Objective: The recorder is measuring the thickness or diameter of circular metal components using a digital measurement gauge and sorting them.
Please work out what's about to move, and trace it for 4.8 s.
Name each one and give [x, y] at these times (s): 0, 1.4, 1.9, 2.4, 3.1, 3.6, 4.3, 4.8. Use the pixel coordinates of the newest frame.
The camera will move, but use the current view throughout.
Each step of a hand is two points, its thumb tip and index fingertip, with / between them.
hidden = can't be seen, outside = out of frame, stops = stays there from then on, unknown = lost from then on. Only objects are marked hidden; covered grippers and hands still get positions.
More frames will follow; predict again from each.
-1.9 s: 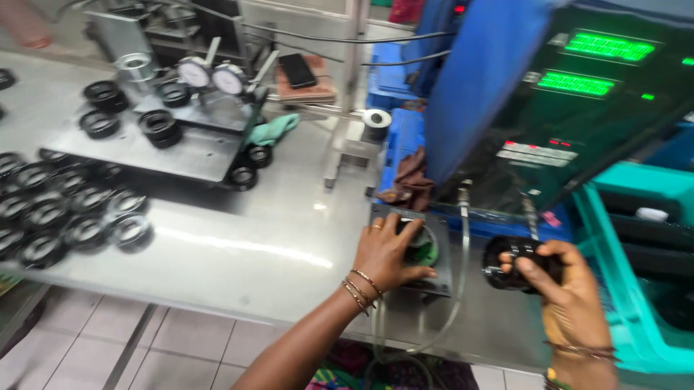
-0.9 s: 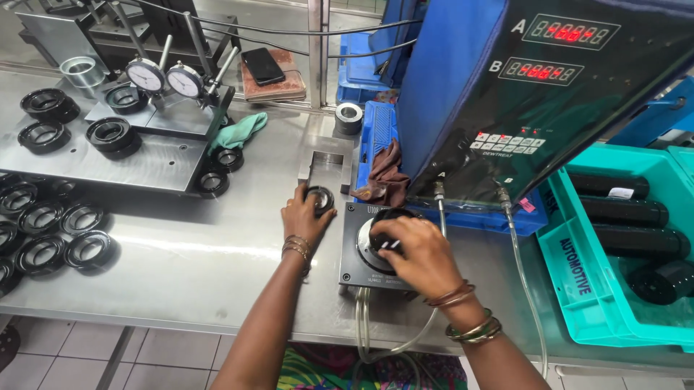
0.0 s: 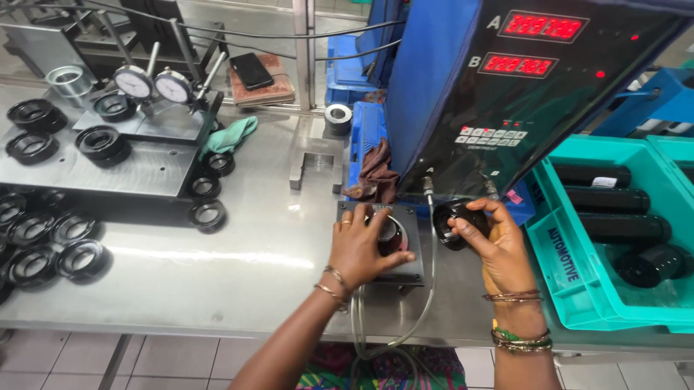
black metal ring: [386, 235] [318, 174] [146, 264] stops
black metal ring: [451, 224] [384, 236] [384, 236] [392, 239] [325, 211] [329, 167] [201, 248] [201, 248]
black metal ring: [471, 222] [434, 214] [450, 220] [464, 227] [384, 236] [384, 236] [384, 236] [390, 231]
black metal ring: hidden hidden hidden hidden hidden [641, 259] [660, 242] [506, 231]
black metal ring: hidden hidden hidden hidden hidden [656, 258] [673, 245] [524, 230]
black metal ring: hidden hidden hidden hidden hidden [670, 256] [687, 247] [544, 228]
black metal ring: hidden hidden hidden hidden hidden [684, 256] outside [564, 227]
left hand: [408, 251]/[383, 210] [326, 192]/[323, 183] [305, 221]/[300, 205] [405, 265]/[398, 218] [336, 220]/[322, 208] [335, 184]/[327, 177] [274, 242]/[260, 227] [404, 244]/[388, 208]
right hand: [460, 225]/[471, 207] [430, 221]/[440, 200] [449, 210]/[457, 204] [468, 215]/[474, 214] [414, 224]/[428, 211] [612, 263]/[645, 263] outside/[693, 236] [545, 228]/[562, 203]

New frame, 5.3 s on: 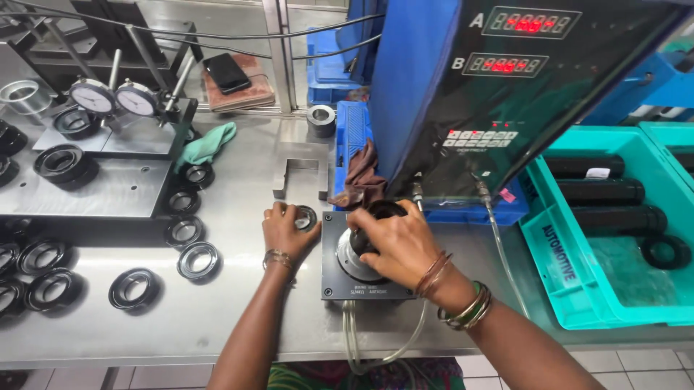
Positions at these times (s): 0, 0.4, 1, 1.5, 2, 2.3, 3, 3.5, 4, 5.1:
black metal ring: [303, 219] [303, 177] [203, 228] [187, 238] stops
black metal ring: [369, 238] [364, 244] [370, 242] [381, 238] [289, 216] [302, 191] [214, 247] [196, 246] stops
black metal ring: [375, 229] [369, 235] [439, 229] [446, 237] [358, 242] [363, 242] [368, 248] [377, 245] [293, 190] [240, 247]
black metal ring: [381, 221] [375, 228] [455, 226] [462, 234] [364, 233] [369, 233] [436, 233] [439, 235] [367, 242] [370, 246]
black metal ring: [386, 213] [381, 221] [473, 222] [478, 230] [369, 225] [376, 223] [453, 228] [456, 229] [375, 227] [448, 232]
left hand: [320, 225]/[301, 217] [318, 193]/[309, 184] [248, 235]/[228, 226] [395, 258]/[378, 215] [309, 222]/[286, 212] [318, 204]/[307, 193] [239, 251]/[215, 247] [394, 266]/[371, 217] [319, 194]/[290, 184] [261, 254]/[242, 250]
right hand: [366, 257]/[357, 221] [362, 262]/[352, 232] [450, 225]/[463, 208] [450, 232]/[465, 215] [351, 258]/[339, 233] [354, 251]/[354, 221] [439, 231]/[448, 210] [445, 230]/[453, 210] [360, 258]/[352, 240] [447, 224]/[459, 217]

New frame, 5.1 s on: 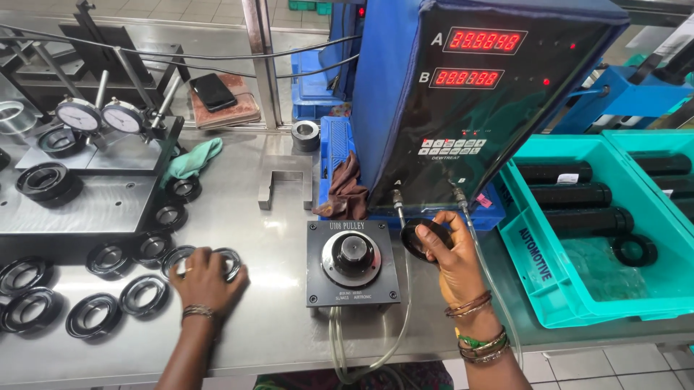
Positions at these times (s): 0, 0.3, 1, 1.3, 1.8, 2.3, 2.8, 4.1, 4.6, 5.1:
black metal ring: [223, 265] [164, 323] stops
black metal ring: [351, 255] [351, 255] [285, 205] [287, 224] [283, 219] [187, 261] stops
black metal ring: [426, 238] [428, 240] [348, 260] [347, 258] [347, 258] [347, 258] [358, 248] [287, 214] hidden hidden
black metal ring: [633, 250] [633, 250] [633, 250] [633, 250] [631, 257] [603, 228] [422, 247] [355, 256] [355, 256] [368, 256]
left hand: [246, 271]/[226, 269] [318, 262]/[292, 231] [307, 206]/[279, 200] [302, 233]/[287, 225] [294, 233]/[273, 226] [224, 269]/[200, 264] [377, 262]/[359, 228] [292, 226]/[279, 220] unknown
right hand: [422, 230]/[434, 223] [423, 232]/[437, 228] [334, 270]/[341, 254] [488, 204]/[497, 204] [621, 246]/[649, 252] [632, 212]/[613, 223] [401, 251]/[415, 230] [539, 229]/[531, 216] [536, 235]/[533, 221] [550, 243]/[543, 239]

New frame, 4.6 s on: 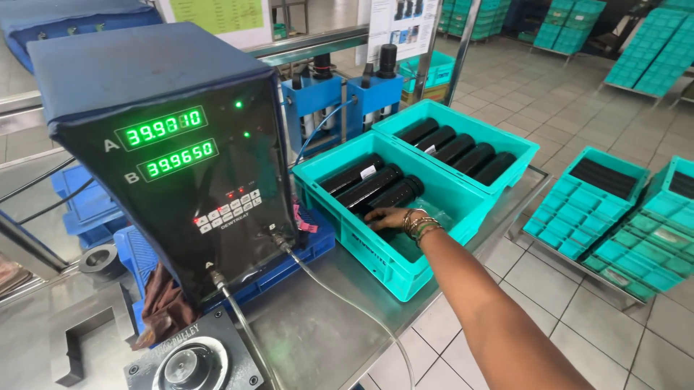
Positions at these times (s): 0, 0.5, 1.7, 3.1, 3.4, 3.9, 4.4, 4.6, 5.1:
black metal ring: [186, 370] [205, 362] outside outside outside stops
black metal ring: hidden hidden [164, 386] [180, 384] [186, 379] outside [104, 363] [103, 364] outside
black metal ring: hidden hidden [168, 364] [248, 319] [251, 320] [182, 371] [177, 387] [184, 382] [184, 382]
black metal ring: hidden hidden [204, 326] [288, 294] [290, 294] [212, 339] [216, 355] [248, 319] [271, 301]
right hand: [369, 230]/[365, 219] [379, 232]/[377, 229] outside/[152, 383] [240, 321]/[247, 298] [250, 311]/[252, 295] outside/[167, 388] outside/[164, 373] [205, 348]/[217, 322] [236, 309]/[253, 297]

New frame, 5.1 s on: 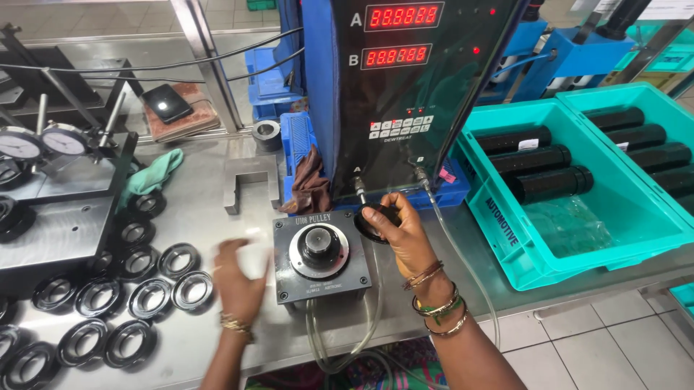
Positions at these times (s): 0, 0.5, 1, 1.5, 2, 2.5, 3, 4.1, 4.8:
black metal ring: [319, 246] [319, 243] [235, 206] [248, 209] [248, 226] [170, 289] [129, 280] stops
black metal ring: [377, 222] [381, 221] [306, 250] [309, 256] [309, 256] [309, 256] [319, 248] [251, 208] [205, 288]
black metal ring: hidden hidden hidden hidden hidden [527, 216] [535, 203] [304, 250] [313, 248]
black metal ring: hidden hidden hidden hidden hidden [538, 212] [548, 204] [307, 239] [365, 233]
black metal ring: hidden hidden hidden hidden hidden [549, 210] [561, 205] [310, 230] [380, 228]
left hand: [271, 256]/[248, 241] [342, 268]/[318, 227] [261, 208]/[233, 207] [267, 225]/[257, 217] [262, 242]/[241, 234] [185, 295]/[153, 302] [338, 264]/[306, 226] [268, 218]/[259, 208] [228, 294]/[196, 297]
right hand: [367, 212]/[381, 209] [372, 209]/[383, 207] [290, 256]/[293, 238] [494, 128]/[497, 129] [531, 208]/[520, 182] [527, 222]/[551, 201] [545, 195]/[550, 183] [297, 273]/[289, 264] [360, 228]/[367, 219]

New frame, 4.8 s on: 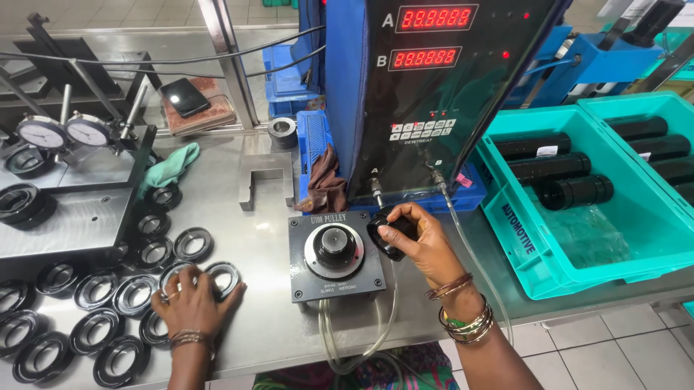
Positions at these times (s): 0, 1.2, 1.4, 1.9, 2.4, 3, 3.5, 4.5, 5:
black metal ring: [220, 282] [199, 281] stops
black metal ring: [334, 247] [254, 216] [267, 235] [265, 200] [234, 277] stops
black metal ring: [387, 235] [327, 239] [322, 250] [330, 245] [330, 245] [336, 242] [268, 213] [267, 192] [265, 219]
black metal ring: [402, 231] [329, 230] [324, 241] [379, 227] [381, 229] [391, 231] [326, 250] [329, 244] [329, 244]
stack of black metal rings: [581, 192] [581, 192] [581, 192] [581, 192] [581, 192] [581, 192] [581, 192] [581, 192] [591, 171]
left hand: [242, 288]/[210, 290] [275, 214]/[248, 213] [284, 237]/[264, 233] [281, 211]/[267, 208] [260, 283]/[232, 283] [355, 256]/[333, 222] [285, 215]/[262, 212] [285, 217]/[267, 193] [278, 231]/[266, 223]
right hand: [382, 230]/[389, 220] [323, 259]/[309, 251] [323, 267]/[302, 261] [371, 233]/[376, 220] [374, 227]/[381, 210] [385, 227]/[401, 229] [313, 266]/[319, 250] [579, 170]/[567, 157] [567, 172]/[576, 197]

